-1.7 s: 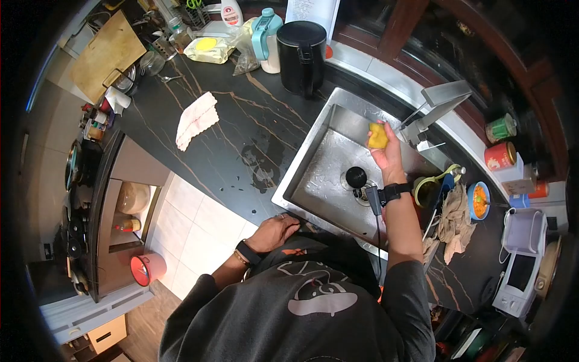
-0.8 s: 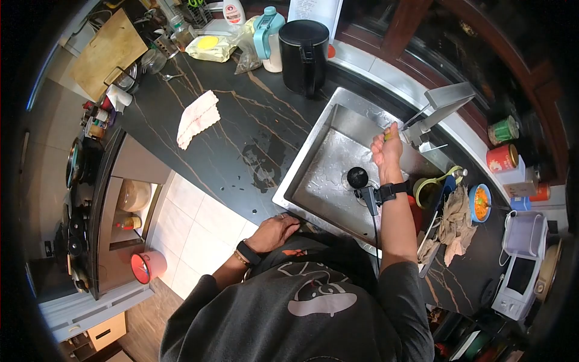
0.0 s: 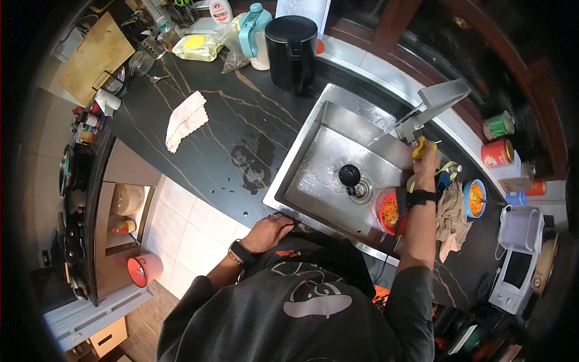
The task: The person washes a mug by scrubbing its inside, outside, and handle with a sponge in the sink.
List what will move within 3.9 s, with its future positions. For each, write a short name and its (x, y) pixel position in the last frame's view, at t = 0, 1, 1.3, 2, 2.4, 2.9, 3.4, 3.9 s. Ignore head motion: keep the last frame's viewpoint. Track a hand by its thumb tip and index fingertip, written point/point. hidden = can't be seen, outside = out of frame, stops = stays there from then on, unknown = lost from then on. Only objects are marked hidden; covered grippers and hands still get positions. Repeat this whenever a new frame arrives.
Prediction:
yellow and green sponge: (419, 148) (349, 193) (366, 176) (384, 189) (344, 237) (422, 233) (354, 241) (334, 243)
black mug with gold picture: (349, 176) (350, 170) (353, 162) (361, 161) (323, 205) (299, 240) (297, 253) (306, 241)
left hand: (291, 226)/(291, 220) (293, 220)/(293, 214) (297, 217)/(297, 212) (310, 195)/(309, 170) (299, 178)/(322, 163) (270, 180)/(328, 180) (277, 227)/(317, 182) (288, 202)/(314, 198)
right hand: (426, 139)/(427, 138) (344, 182)/(350, 185) (368, 166)/(361, 169) (386, 176)/(377, 185) (350, 218)/(333, 213) (430, 249)/(435, 217) (346, 249)/(384, 223) (349, 261)/(338, 242)

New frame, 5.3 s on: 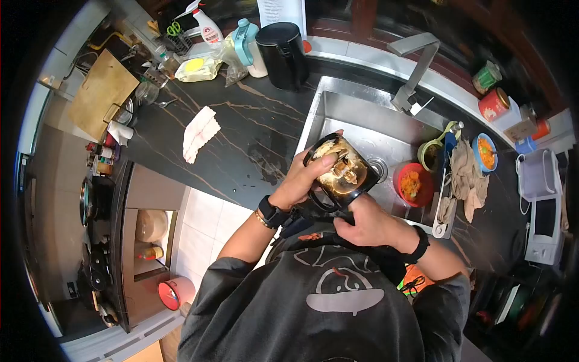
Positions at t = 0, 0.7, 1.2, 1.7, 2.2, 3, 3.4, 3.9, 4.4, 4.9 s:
yellow and green sponge: hidden hidden hidden hidden hidden hidden hidden (353, 185) (388, 178) (377, 174)
black mug with gold picture: (342, 170) (341, 171) (339, 182) (335, 177) (341, 177) (335, 180) (335, 172) (326, 170) (329, 174) (355, 188)
left hand: (329, 149)/(340, 135) (333, 188)/(329, 129) (328, 153)/(344, 151) (314, 142)/(334, 133) (324, 151)/(338, 141) (318, 150)/(329, 146) (311, 144)/(328, 136) (304, 139)/(327, 141) (304, 143)/(337, 149) (350, 198)/(351, 158)
right hand: (335, 215)/(328, 194) (340, 199)/(331, 167) (349, 199)/(341, 188) (327, 221)/(321, 181) (345, 195)/(332, 167) (338, 191)/(329, 178) (343, 181)/(327, 157) (367, 196)/(357, 173) (399, 181)/(390, 166) (347, 182)/(341, 180)

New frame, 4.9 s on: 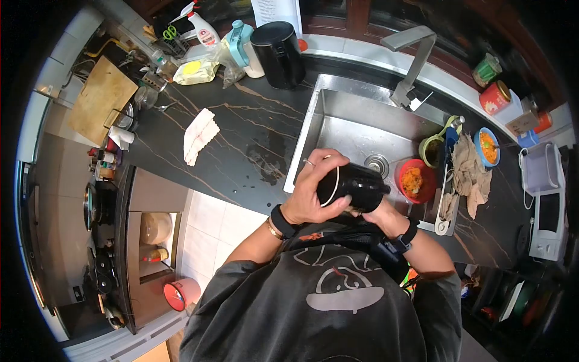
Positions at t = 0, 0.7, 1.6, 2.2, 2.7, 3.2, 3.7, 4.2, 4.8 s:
yellow and green sponge: (372, 173) (362, 168) hidden hidden hidden hidden hidden hidden hidden
black mug with gold picture: (351, 188) (343, 179) (340, 189) (340, 186) (343, 195) (339, 177) (343, 182) (349, 190) (348, 185)
left hand: (346, 198)/(346, 157) (321, 151)/(348, 164) (323, 158)/(341, 159) (312, 157)/(334, 144) (324, 161)/(342, 160) (313, 159)/(324, 142) (319, 160)/(332, 147) (333, 156)/(346, 152) (334, 153)/(344, 151)
right hand: (345, 181)/(339, 179) (367, 161)/(365, 142) (355, 211)/(342, 194) (332, 230)/(323, 199) (336, 221)/(329, 191) (338, 197)/(337, 176) (335, 192)/(346, 180) (337, 226)/(335, 193) (344, 212)/(334, 188)

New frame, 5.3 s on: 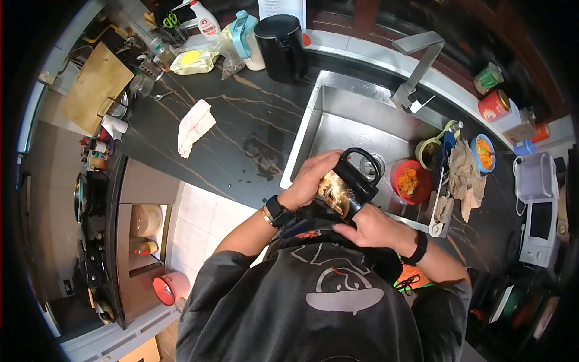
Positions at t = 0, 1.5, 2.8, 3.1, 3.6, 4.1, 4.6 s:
yellow and green sponge: hidden (375, 197) (377, 176) (365, 178) (362, 194) (360, 210) hidden
black mug with gold picture: (346, 189) (352, 179) (339, 170) (338, 172) (344, 185) (350, 187) (350, 184)
left hand: (331, 149)/(348, 152) (329, 143)/(349, 143) (315, 140)/(334, 144) (315, 142)/(332, 147) (324, 151)/(337, 147) (334, 151)/(351, 161) (336, 149)/(345, 150)
right hand: (338, 222)/(333, 209) (379, 225)/(354, 183) (374, 172)/(387, 152) (370, 212)/(358, 192) (352, 207)/(349, 207) (347, 217)/(345, 200) (347, 204)/(339, 189)

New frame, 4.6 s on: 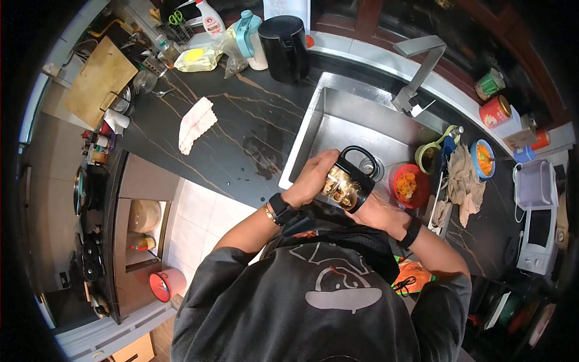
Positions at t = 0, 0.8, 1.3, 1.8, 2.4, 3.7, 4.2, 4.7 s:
yellow and green sponge: hidden hidden hidden hidden (364, 203) hidden hidden (362, 190)
black mug with gold picture: (347, 185) (346, 182) (348, 178) (351, 185) (353, 175) (358, 173) (361, 152) (364, 157)
left hand: (334, 150)/(344, 151) (337, 159)/(343, 146) (336, 147)/(348, 145) (342, 150)/(351, 151) (334, 143)/(350, 135) (346, 150)/(355, 150) (332, 147)/(344, 147) (332, 160)/(339, 159)
right hand: (344, 205)/(336, 190) (330, 210)/(330, 180) (336, 202)/(335, 173) (347, 205)/(336, 190) (332, 203)/(337, 174) (356, 202)/(348, 185) (356, 183)/(354, 175) (366, 203)/(359, 187)

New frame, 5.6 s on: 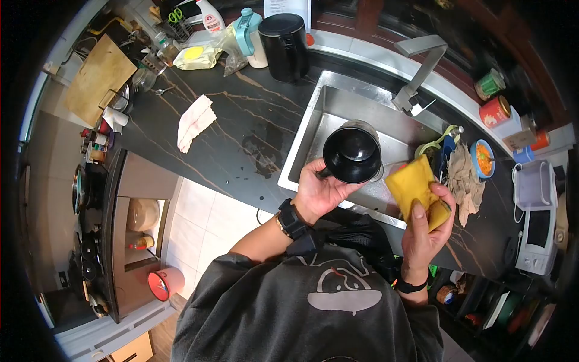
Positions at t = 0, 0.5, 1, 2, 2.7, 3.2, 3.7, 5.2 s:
yellow and green sponge: (417, 192) (418, 188) (369, 190) (379, 195) (383, 183) hidden hidden hidden
black mug with gold picture: (352, 153) (360, 155) (363, 161) (358, 170) (356, 175) (352, 179) (346, 166) (340, 171)
left hand: (330, 156)/(354, 149) (332, 162)/(357, 157) (342, 182)/(342, 152) (325, 166)/(353, 127) (341, 142)/(356, 154) (346, 151)/(350, 161) (332, 136)/(345, 147) (331, 142)/(337, 155)
right hand: (418, 202)/(435, 184) (409, 194)/(435, 176) (371, 185)/(368, 181) (366, 191)/(365, 169) (373, 217)/(365, 195) (354, 219)/(351, 210) (350, 193)/(345, 177) (315, 209)/(324, 162)

